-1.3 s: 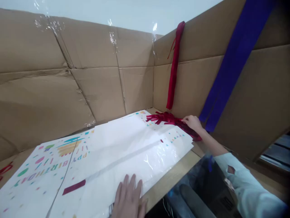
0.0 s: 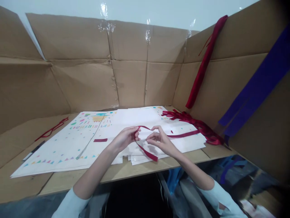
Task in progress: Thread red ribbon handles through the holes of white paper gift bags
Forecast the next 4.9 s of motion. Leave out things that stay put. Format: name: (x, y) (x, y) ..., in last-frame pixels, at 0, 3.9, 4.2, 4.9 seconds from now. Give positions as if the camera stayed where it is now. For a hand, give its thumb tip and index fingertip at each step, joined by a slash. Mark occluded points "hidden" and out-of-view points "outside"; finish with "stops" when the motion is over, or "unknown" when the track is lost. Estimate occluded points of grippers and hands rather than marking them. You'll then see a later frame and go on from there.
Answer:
red satin ribbon: (174, 136) hidden (157, 129) (155, 129)
thin metal threading wire: (91, 139) (91, 139) (96, 133) (135, 113)

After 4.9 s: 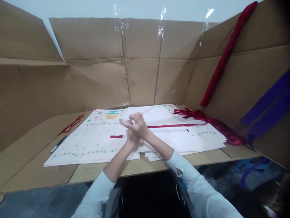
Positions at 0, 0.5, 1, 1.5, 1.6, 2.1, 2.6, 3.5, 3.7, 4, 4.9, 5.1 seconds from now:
red satin ribbon: (171, 126) (176, 125) (174, 125) (176, 124) (175, 124) (176, 121) (177, 121) (174, 121) stops
thin metal threading wire: (149, 110) (190, 114) (191, 115) (180, 122) (180, 122) (180, 120) (181, 121) stops
left hand: (139, 126)/(141, 126) (142, 128)/(138, 124) (145, 121)/(146, 125) (147, 118)/(147, 121) (148, 119)/(148, 122) (149, 123)/(147, 124) (149, 118)/(148, 124) (148, 118)/(146, 118) (148, 118)/(145, 114) (148, 118)/(150, 117) (151, 121)/(148, 122) (149, 119)/(148, 119)
right hand: (128, 121)/(117, 121) (156, 114)/(149, 110) (156, 119)/(151, 117) (158, 118)/(152, 113) (160, 118)/(153, 113) (162, 117)/(155, 113) (162, 117)/(158, 116) (157, 120)/(152, 118) (156, 121)/(151, 118) (156, 122)/(152, 118) (159, 120)/(153, 115) (159, 119)/(153, 114)

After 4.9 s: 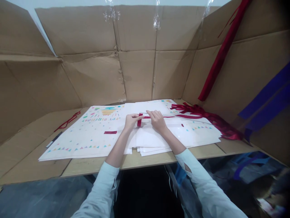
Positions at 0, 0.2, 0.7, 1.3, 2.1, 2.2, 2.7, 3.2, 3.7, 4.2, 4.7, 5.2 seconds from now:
red satin ribbon: (167, 117) (167, 117) (166, 117) (166, 117) (166, 117) (166, 116) (167, 117) (167, 117) (169, 116) (172, 116) (189, 93) (188, 141)
thin metal threading wire: (178, 119) (178, 118) (176, 117) (179, 116) (197, 111) (197, 112) (194, 119) (175, 128) (173, 132) (178, 138) (244, 101) (235, 113)
white gift bag: (153, 126) (153, 126) (153, 126) (153, 126) (153, 126) (153, 126) (153, 126) (153, 126) (153, 126) (153, 126) (147, 126) (130, 126)
left hand: (144, 117)/(141, 118) (142, 115)/(141, 115) (141, 115)/(140, 112) (140, 117)/(138, 109) (139, 113)/(138, 114) (140, 113)/(138, 113) (142, 114)/(143, 113) (143, 114)/(144, 114) (145, 114)/(145, 113) (147, 115)/(147, 114) (161, 135)/(162, 126) (140, 137)/(139, 130)
right hand: (152, 116)/(147, 111) (152, 114)/(146, 110) (151, 113)/(145, 110) (150, 114)/(143, 111) (146, 116)/(143, 115) (147, 115)/(143, 114) (148, 113)/(144, 109) (146, 115)/(142, 115) (146, 117)/(147, 114) (146, 119)/(147, 120) (214, 62)/(219, 62) (171, 103)/(175, 102)

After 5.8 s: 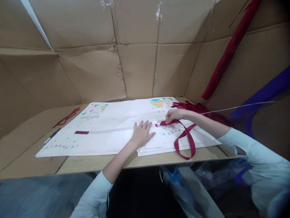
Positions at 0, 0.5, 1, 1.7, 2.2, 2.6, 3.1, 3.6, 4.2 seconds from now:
red satin ribbon: (184, 154) (183, 155) (183, 156) (183, 155) (184, 156) (182, 157) (178, 168) (188, 169) (188, 170)
thin metal threading wire: (217, 111) (202, 118) (201, 124) (199, 125) (200, 129) (215, 138) (200, 127) (201, 129) (192, 126)
left hand: (155, 133)/(151, 123) (154, 133)/(150, 123) (150, 134)/(150, 124) (150, 133)/(149, 122) (150, 134)/(149, 124) (150, 134)/(150, 124) (150, 133)/(150, 124) (151, 127)/(153, 126) (151, 129)/(152, 129)
right hand: (166, 125)/(168, 124) (159, 126)/(161, 125) (156, 126)/(154, 123) (158, 126)/(160, 119) (158, 127)/(159, 121) (159, 128)/(159, 124) (157, 127)/(155, 122) (158, 128)/(157, 126) (154, 125)/(153, 122)

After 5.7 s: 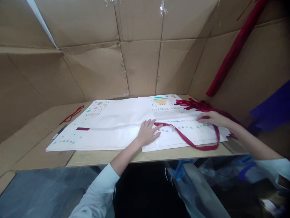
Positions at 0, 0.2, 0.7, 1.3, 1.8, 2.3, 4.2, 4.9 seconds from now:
red satin ribbon: (202, 148) (202, 148) (194, 133) (194, 135) (199, 132) (196, 129) hidden hidden
thin metal threading wire: (165, 122) (165, 122) (146, 124) (146, 123) (138, 124) (130, 122) hidden hidden
white gift bag: (127, 124) (127, 124) (126, 125) (133, 123) (135, 123) (137, 120) (138, 117) (153, 120)
left hand: (160, 133)/(162, 125) (161, 133)/(163, 125) (161, 133)/(163, 125) (170, 133)/(170, 125) (171, 133)/(170, 126) (142, 111)/(142, 108) unknown
right hand: (199, 121)/(198, 121) (197, 120)/(195, 121) (161, 122)/(158, 124) (172, 120)/(173, 123) (167, 120)/(166, 122) (164, 128)/(165, 118) (171, 124)/(186, 110) (187, 121)/(201, 111)

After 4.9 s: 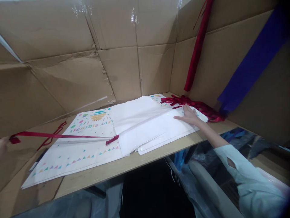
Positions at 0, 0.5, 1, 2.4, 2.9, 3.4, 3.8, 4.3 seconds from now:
red satin ribbon: hidden (95, 131) (106, 133) hidden (91, 133) (93, 139) (96, 149) (101, 131)
thin metal threading wire: hidden (91, 107) (88, 120) hidden (14, 87) (11, 85) (10, 89) (13, 83)
white gift bag: (144, 122) (143, 121) (148, 121) (151, 120) (151, 126) (152, 125) (151, 121) (147, 119)
right hand: (174, 117)/(183, 105) (137, 131)/(138, 122) (144, 129)/(144, 121) (143, 133)/(143, 122) (130, 159)/(127, 144) (135, 151)/(129, 149) (138, 141)/(133, 141) (122, 115)/(110, 103)

